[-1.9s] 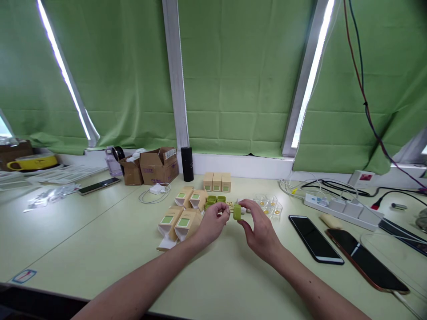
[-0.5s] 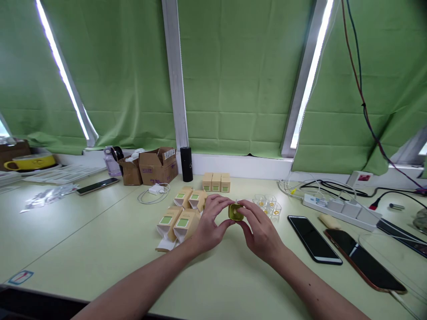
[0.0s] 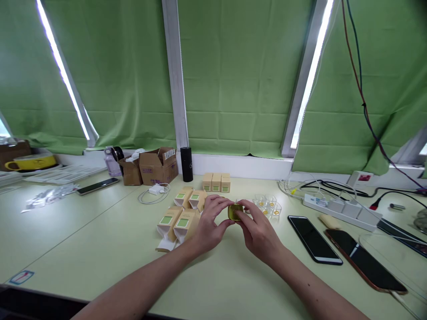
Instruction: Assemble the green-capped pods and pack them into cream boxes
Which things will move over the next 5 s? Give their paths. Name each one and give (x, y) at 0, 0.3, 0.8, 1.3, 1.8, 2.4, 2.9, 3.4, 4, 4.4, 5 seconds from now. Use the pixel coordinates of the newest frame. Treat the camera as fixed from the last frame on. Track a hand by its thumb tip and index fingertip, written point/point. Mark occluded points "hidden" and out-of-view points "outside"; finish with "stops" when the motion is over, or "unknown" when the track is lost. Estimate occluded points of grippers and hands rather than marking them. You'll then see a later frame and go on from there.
green square cap: (235, 212) (235, 212) (235, 211) (233, 209) (237, 210) (233, 215) (226, 204) (223, 202) (222, 201) (224, 202) (227, 204)
white pod insert: hidden hidden hidden hidden hidden hidden (240, 209) (239, 205) (248, 198) (246, 202) (242, 204)
small yellow stem: hidden hidden hidden (231, 218) (237, 207) hidden hidden hidden hidden hidden hidden
left hand: (234, 218)/(236, 205) (234, 218)/(236, 205) (235, 217)/(235, 203) (231, 206)/(228, 210) (228, 212)/(229, 202) (234, 226)/(235, 208) (229, 213)/(224, 198) (227, 209)/(220, 195) (225, 206)/(221, 196) (224, 202)/(227, 197) (225, 205)/(229, 199)
right hand: (243, 220)/(232, 212) (243, 219)/(232, 213) (242, 221)/(235, 210) (243, 221)/(235, 206) (241, 217)/(238, 203) (243, 213)/(241, 205) (248, 212)/(243, 206) (242, 207)/(240, 204) (253, 199)/(246, 199) (250, 205)/(248, 197) (241, 204)/(242, 200)

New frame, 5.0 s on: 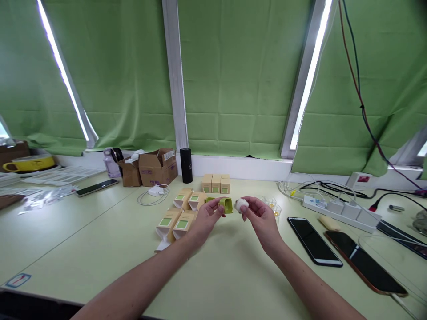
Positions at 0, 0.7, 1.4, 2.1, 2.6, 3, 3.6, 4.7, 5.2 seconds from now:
white pod insert: (242, 205) (238, 206) (236, 211) (238, 209) (237, 212) (233, 210) (233, 214) (233, 216) (231, 211)
left hand: (225, 206)/(229, 200) (227, 207)/(228, 202) (234, 215)/(229, 205) (234, 216)/(229, 199) (232, 218)/(233, 201) (232, 212)/(232, 199) (235, 213)/(237, 205) (238, 218)/(237, 206) (233, 214)/(231, 199)
right hand: (241, 205)/(242, 201) (239, 209)/(239, 203) (234, 212)/(235, 208) (238, 208)/(235, 204) (236, 211)/(236, 211) (236, 218)/(236, 203) (237, 219)/(229, 207) (238, 220)/(230, 211) (237, 219)/(236, 206)

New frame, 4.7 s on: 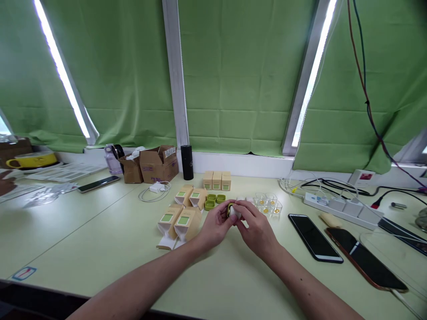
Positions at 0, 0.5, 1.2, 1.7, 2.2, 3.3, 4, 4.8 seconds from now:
green square cap: (230, 209) (231, 209) (235, 205) (232, 208) (232, 206) (224, 198) (220, 195) (220, 195)
white pod insert: (234, 212) (232, 208) hidden hidden (235, 212) (229, 204) (223, 201) (223, 201)
clear plastic pod cup: hidden (266, 210) hidden hidden hidden (266, 209) (244, 202) (239, 208)
left hand: (240, 215)/(239, 202) (234, 210)/(232, 195) (225, 213)/(231, 194) (231, 215)/(235, 199) (235, 210)/(237, 202) (226, 203)/(226, 203) (222, 200)/(222, 199) (221, 199)/(222, 200)
right hand: (239, 216)/(231, 207) (238, 216)/(237, 203) (242, 204)/(242, 203) (244, 202)/(239, 209) (246, 202)/(240, 207) (270, 210)/(265, 209) (254, 207)/(252, 198) (241, 209)/(244, 194)

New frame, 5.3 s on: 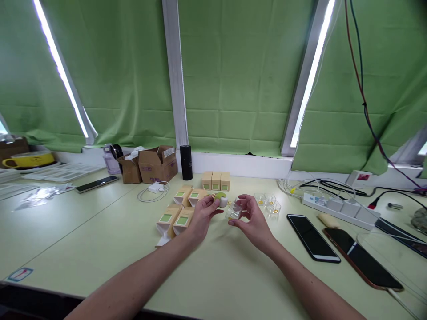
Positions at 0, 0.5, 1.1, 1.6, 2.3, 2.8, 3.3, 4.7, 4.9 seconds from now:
green square cap: (220, 196) (224, 200) (227, 204) (227, 205) (229, 206) (230, 207) (234, 204) (234, 202) (238, 201)
white pod insert: (223, 202) (226, 205) (230, 210) (230, 212) hidden hidden hidden (235, 208) (239, 208)
small yellow stem: hidden hidden (222, 200) (223, 200) (225, 201) hidden hidden hidden (236, 195)
left hand: (222, 201)/(221, 200) (225, 203)/(225, 202) (229, 207)/(228, 205) (231, 209)/(229, 204) (233, 212)/(229, 205) (233, 209)/(230, 207) (229, 204)/(228, 200) (234, 216)/(228, 198) (234, 215)/(229, 198)
right hand: (229, 220)/(239, 200) (233, 213)/(240, 201) (235, 212)/(238, 202) (235, 213)/(237, 202) (236, 213)/(236, 201) (235, 215)/(235, 203) (237, 211)/(240, 200) (243, 204)/(240, 198) (247, 203)/(243, 200)

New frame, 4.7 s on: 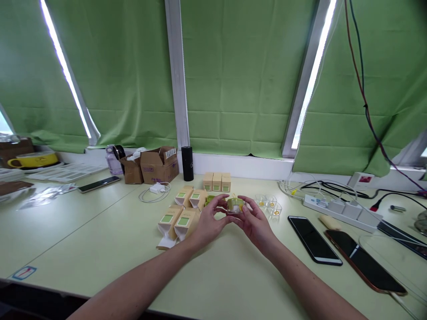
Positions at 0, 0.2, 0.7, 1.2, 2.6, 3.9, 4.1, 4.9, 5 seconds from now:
green square cap: (235, 203) (239, 202) (239, 202) (234, 208) (231, 219) stops
clear plastic pod cup: (235, 210) (240, 209) (240, 208) (237, 212) (231, 226) (230, 230) stops
cream box with green label: (186, 223) (186, 223) (186, 223) (186, 223) (186, 223) (190, 225) (190, 222) (225, 191) (234, 189)
left hand: (235, 217)/(230, 199) (235, 216)/(230, 199) (235, 215)/(230, 200) (238, 216)/(232, 201) (230, 229)/(233, 217) (197, 215)/(190, 212) (196, 230)/(189, 220) (221, 206)/(222, 198) (228, 205)/(230, 198)
right hand: (244, 205)/(241, 199) (248, 204)/(244, 201) (249, 203)/(245, 200) (239, 213)/(245, 197) (248, 203)/(250, 201) (247, 204)/(248, 202) (248, 203)/(248, 202) (242, 204)/(242, 199) (239, 206)/(240, 198)

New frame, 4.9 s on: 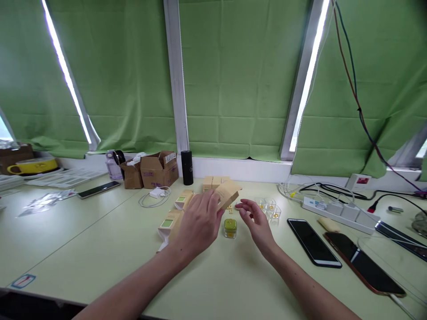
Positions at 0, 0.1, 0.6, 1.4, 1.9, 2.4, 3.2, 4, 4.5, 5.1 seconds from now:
cream box with green label: (224, 196) (232, 193) (245, 198) (234, 215) (222, 196) (229, 200) (233, 201) (232, 203) stops
left hand: (220, 210)/(221, 202) (228, 209)/(229, 202) (229, 210)/(230, 193) (220, 217)/(225, 217) (225, 211)/(218, 192) (224, 203)/(216, 191) (226, 212)/(225, 196) (230, 214)/(230, 204) stops
right hand: (241, 208)/(241, 203) (238, 209)/(239, 202) (245, 208)/(250, 198) (245, 219)/(249, 203) (245, 216)/(250, 198) (243, 215)/(241, 199) (244, 211)/(238, 201) (241, 214)/(237, 201) stops

